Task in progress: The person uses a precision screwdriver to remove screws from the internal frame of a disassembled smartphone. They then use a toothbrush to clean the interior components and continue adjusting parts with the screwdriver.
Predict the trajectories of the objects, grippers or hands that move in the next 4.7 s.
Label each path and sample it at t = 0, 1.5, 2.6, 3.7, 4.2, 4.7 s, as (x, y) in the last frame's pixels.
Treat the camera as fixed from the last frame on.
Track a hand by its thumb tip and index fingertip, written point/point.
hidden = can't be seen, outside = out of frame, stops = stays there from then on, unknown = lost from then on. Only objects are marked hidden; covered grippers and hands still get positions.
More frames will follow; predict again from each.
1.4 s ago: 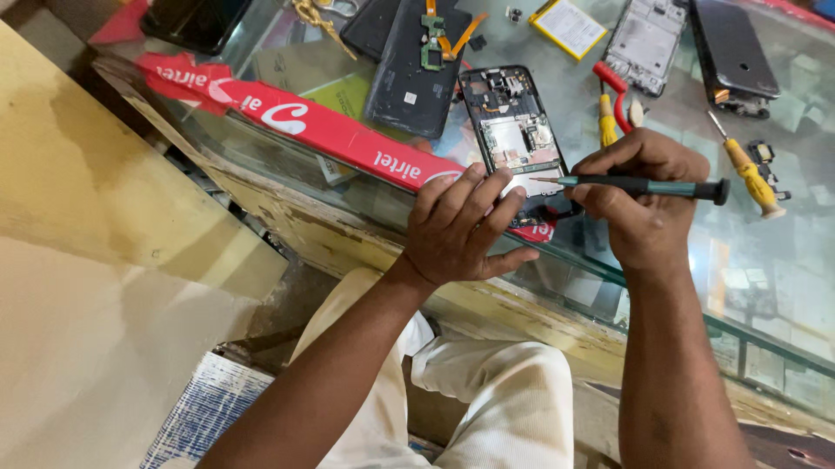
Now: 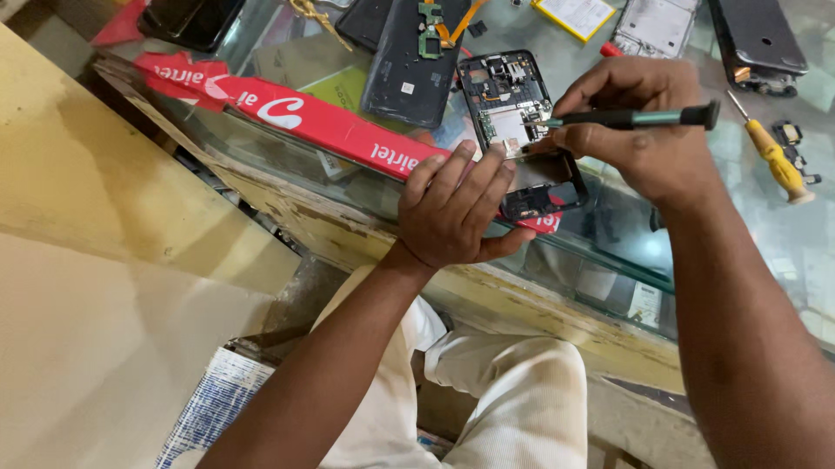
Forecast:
black and teal precision screwdriver: (621, 119) (611, 134) (610, 134) (613, 131) (607, 130) (606, 130)
right hand: (564, 137)/(566, 117) (542, 147)/(554, 146) (538, 146)/(548, 146) stops

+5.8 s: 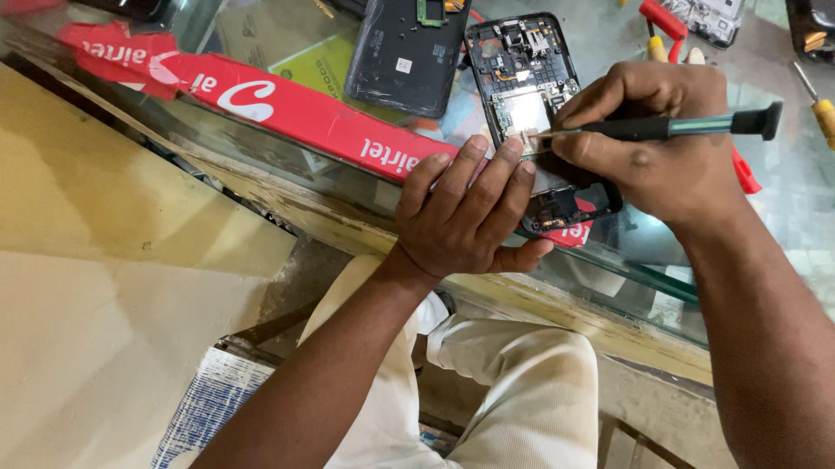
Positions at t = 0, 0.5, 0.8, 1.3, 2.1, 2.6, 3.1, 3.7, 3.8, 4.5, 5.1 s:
black and teal precision screwdriver: (655, 128) (656, 128) (655, 123) (656, 127) (656, 127) (658, 131) (652, 131) (657, 131) (658, 130) (654, 125) (627, 116)
right hand: (566, 138)/(578, 132) (566, 141)/(579, 137) (563, 142)/(577, 136) (566, 143)/(579, 142) (565, 139)/(576, 137) (563, 140)/(576, 139) (564, 138)/(577, 133) (568, 141)/(577, 134) (566, 141)/(576, 138) (564, 142)/(574, 137) (539, 117)/(567, 106)

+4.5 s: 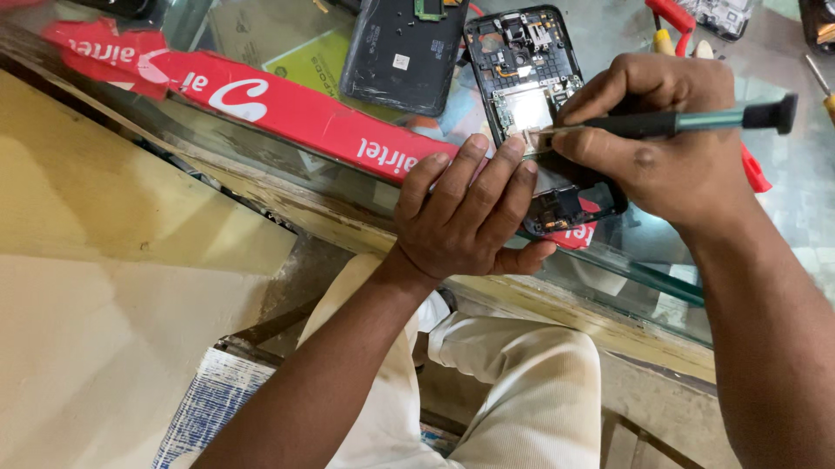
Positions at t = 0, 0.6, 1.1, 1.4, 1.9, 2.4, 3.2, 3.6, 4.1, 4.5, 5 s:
black and teal precision screwdriver: (661, 124) (634, 114) (629, 119) (631, 117) (694, 106) (673, 123) (663, 115) (667, 111) (685, 99) (670, 121) (667, 125)
right hand: (568, 142)/(579, 136) (542, 116)/(571, 104) (544, 116)/(571, 100) (547, 105)/(569, 95) (607, 84)/(575, 78) (581, 137)/(598, 129) (574, 127)/(590, 122) (570, 127)/(587, 123) (572, 99)/(590, 106) (577, 109)/(576, 103) (572, 140)/(584, 129)

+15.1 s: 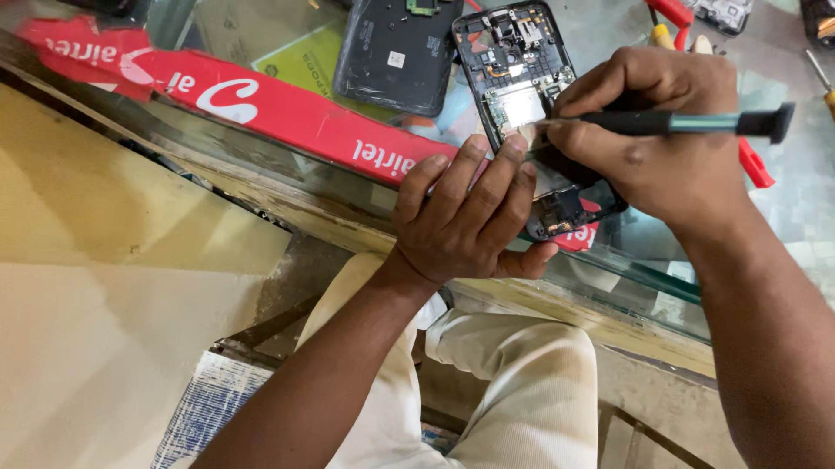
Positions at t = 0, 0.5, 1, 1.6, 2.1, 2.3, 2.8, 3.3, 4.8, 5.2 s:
black and teal precision screwdriver: (658, 122) (660, 129) (657, 128) (656, 129) (643, 136) (665, 122) (657, 134) (714, 110) (657, 164) (654, 160)
right hand: (559, 126)/(573, 117) (559, 127)/(573, 117) (560, 130)/(575, 122) (557, 127)/(572, 118) (557, 124)/(571, 115) (559, 123)/(576, 115) (560, 128)/(573, 119) (641, 54)/(669, 55) (580, 152)/(589, 146) (579, 145)/(587, 143)

